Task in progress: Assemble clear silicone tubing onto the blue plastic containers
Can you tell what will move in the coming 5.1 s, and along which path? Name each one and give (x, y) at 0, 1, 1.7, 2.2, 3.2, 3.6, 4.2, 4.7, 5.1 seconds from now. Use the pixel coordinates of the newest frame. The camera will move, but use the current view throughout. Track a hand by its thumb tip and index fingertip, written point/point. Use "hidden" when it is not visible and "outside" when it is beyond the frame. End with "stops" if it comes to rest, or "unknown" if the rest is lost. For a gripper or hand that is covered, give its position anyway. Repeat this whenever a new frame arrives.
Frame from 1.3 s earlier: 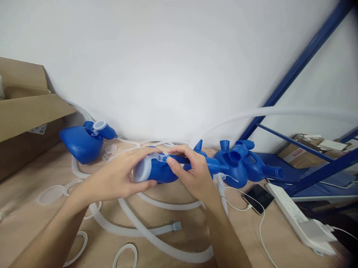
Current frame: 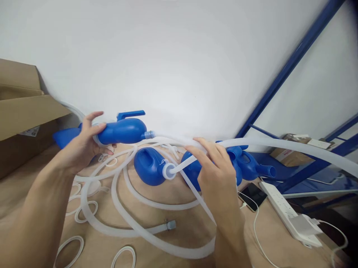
blue funnel cup with clear lid: (123, 132) (133, 154) (150, 148) (148, 147) (146, 144) (147, 144) (148, 145) (134, 122) (130, 118)
blue plastic jug with tube cap: (150, 167) (150, 167) (150, 167) (150, 167) (150, 167) (150, 167) (154, 170) (150, 158) (142, 156)
clear tube joining jug and funnel: (263, 142) (237, 148) (257, 162) (261, 162) (261, 164) (265, 165) (265, 165) (264, 183) (262, 180)
clear corrugated tube with end cap: (159, 244) (159, 244) (159, 244) (159, 244) (159, 244) (159, 244) (159, 244) (208, 257) (204, 241)
left hand: (107, 124)/(113, 121) (127, 144)/(125, 161) (143, 144)/(151, 158) (137, 140)/(143, 151) (147, 147)/(137, 139) (145, 150)/(147, 141) (165, 179)/(168, 163) (151, 155)/(147, 139) (146, 157)/(146, 141)
right hand: (204, 161)/(182, 146) (176, 140)/(170, 143) (168, 162)/(163, 150) (162, 152)/(161, 152) (162, 155)/(161, 140) (237, 200)/(232, 168) unknown

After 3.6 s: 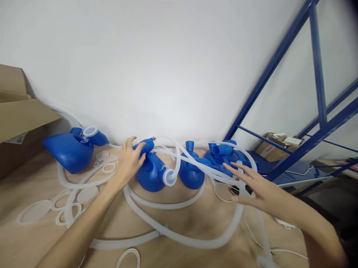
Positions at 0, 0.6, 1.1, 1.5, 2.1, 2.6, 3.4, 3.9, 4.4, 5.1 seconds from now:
blue funnel cup with clear lid: (144, 147) (146, 148) (132, 126) (128, 122) (137, 125) (131, 121) (113, 116) (116, 120) (121, 120) (130, 127)
blue plastic jug with tube cap: (151, 173) (155, 171) (161, 158) (153, 157) (145, 158) (138, 152) (132, 144) (131, 148) (129, 148) (129, 155)
clear tube joining jug and funnel: (252, 160) (252, 160) (252, 176) (250, 173) (275, 155) (276, 147) (275, 147) (293, 142) (277, 146) (259, 150)
clear corrugated tube with end cap: (173, 235) (173, 235) (211, 233) (208, 222) (224, 226) (230, 251) (242, 160) (259, 163) (239, 126) (227, 103)
left hand: (143, 153)/(145, 144) (163, 180)/(166, 165) (153, 157)/(147, 142) (148, 159)/(146, 144) (148, 165)/(152, 150) (145, 162)/(148, 150) (141, 154)/(141, 142) (140, 155)/(141, 143) (139, 157)/(141, 145) (139, 163)/(143, 153)

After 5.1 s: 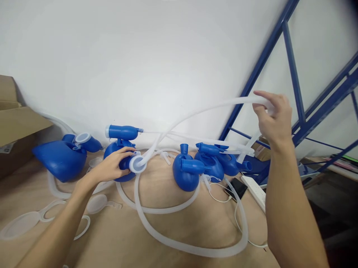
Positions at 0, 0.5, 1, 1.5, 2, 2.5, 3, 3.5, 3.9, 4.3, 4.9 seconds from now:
blue funnel cup with clear lid: (123, 132) (128, 134) (135, 136) (124, 135) (123, 125) (109, 121) (120, 123) (136, 131) (141, 135) (136, 136) (136, 136)
blue plastic jug with tube cap: (120, 160) (125, 160) (131, 162) (132, 161) (140, 155) (126, 146) (129, 143) (140, 152) (146, 155) (140, 156) (138, 155)
clear tube joining jug and funnel: (246, 150) (241, 171) (237, 176) (236, 176) (236, 173) (218, 158) (202, 164) (213, 169) (217, 167) (212, 173) (212, 173)
clear corrugated tube with end cap: (207, 109) (202, 111) (196, 114) (190, 137) (184, 160) (149, 199) (153, 189) (172, 158) (184, 153) (196, 156) (190, 150)
left hand: (132, 168)/(137, 157) (125, 170)/(138, 159) (127, 173)/(142, 162) (138, 164)/(139, 151) (140, 157)/(137, 140) (128, 142)/(124, 133) (135, 141)/(132, 132) (147, 155)/(147, 145) (152, 158)/(152, 147) (143, 162)/(143, 151) (165, 177)/(170, 156)

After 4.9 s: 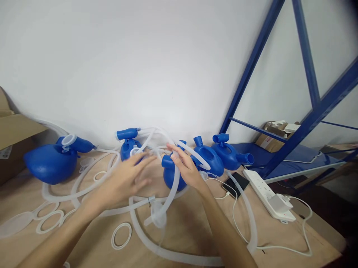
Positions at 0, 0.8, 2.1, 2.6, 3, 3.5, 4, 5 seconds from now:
blue plastic jug with handle: (176, 176) (172, 177) (164, 189) (164, 185) (162, 186) (157, 191) (157, 192) (154, 195)
blue open funnel cup with handle: (170, 162) (172, 166) (177, 184) (183, 162) (183, 165) (180, 166) stops
white plastic ring: (121, 235) (121, 235) (117, 241) (122, 217) (125, 200) (128, 181) (132, 182) (132, 188)
clear corrugated tube with end cap: (173, 146) (137, 157) (147, 166) stops
left hand: (148, 176)/(154, 153) (134, 168)/(140, 170) (115, 241)/(133, 211) unknown
right hand: (171, 154)/(165, 145) (174, 176)/(170, 159) (168, 179)/(164, 168) (172, 173)/(157, 168) (169, 174)/(158, 169) (163, 179)/(152, 173) (163, 179)/(152, 174) (163, 180)/(149, 172)

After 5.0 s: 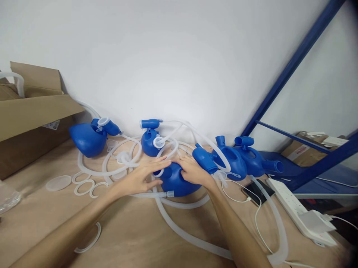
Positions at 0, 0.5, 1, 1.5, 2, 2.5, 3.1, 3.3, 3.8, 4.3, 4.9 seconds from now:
blue plastic jug with handle: (179, 180) (183, 171) stops
blue open funnel cup with handle: (204, 160) (204, 160) (202, 157) (203, 159) (201, 132) (193, 146) (187, 145) (185, 153) (183, 167) (199, 173) (199, 192)
white plastic ring: (156, 170) (161, 158) stops
white plastic ring: (88, 237) (88, 237) (127, 223) (177, 158) (186, 146) (185, 148) (173, 146) (175, 149) (180, 158) (187, 175) (185, 195)
right hand: (183, 170)/(169, 161) (184, 171)/(173, 154) (194, 161)/(201, 145) (202, 169)/(200, 146) (206, 134)/(202, 124) (193, 143)/(185, 139) (202, 139)/(205, 127) (184, 151)/(192, 132) (177, 147)/(170, 148) (192, 165)/(190, 158) (198, 182)/(193, 172)

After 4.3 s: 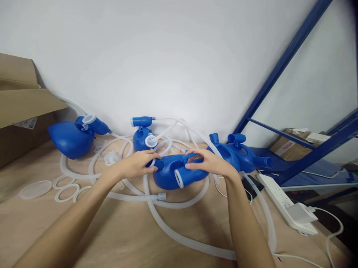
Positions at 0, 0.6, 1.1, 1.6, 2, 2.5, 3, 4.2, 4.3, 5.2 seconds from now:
blue plastic jug with handle: (171, 171) (171, 171) (171, 171) (171, 171) (171, 171) (184, 180) (186, 178) (186, 178) (186, 178) (183, 180)
blue open funnel cup with handle: (191, 175) (192, 193) (203, 231) stops
white plastic ring: (179, 179) (178, 198) (186, 230) stops
clear tube joining jug and funnel: (217, 153) (217, 153) (217, 153) (221, 164) (245, 140) (230, 145) (232, 151) stops
clear corrugated tube with end cap: (166, 148) (166, 148) (166, 148) (166, 148) (166, 148) (166, 148) (143, 142) (120, 135) (125, 123) (134, 128)
left hand: (158, 167)/(162, 161) (157, 165)/(160, 153) (155, 169)/(161, 152) (155, 168)/(161, 151) (157, 164)/(159, 156) (156, 151)/(159, 148) (134, 147)/(137, 138) (127, 123)/(124, 113) unknown
right hand: (185, 165)/(184, 158) (192, 181)/(187, 171) (200, 162)/(196, 150) (217, 172)/(214, 161) (236, 138)/(233, 138) (223, 142)/(230, 134) (214, 150)/(235, 127) (143, 192)/(146, 159) (150, 187)/(153, 163) (177, 164)/(175, 153)

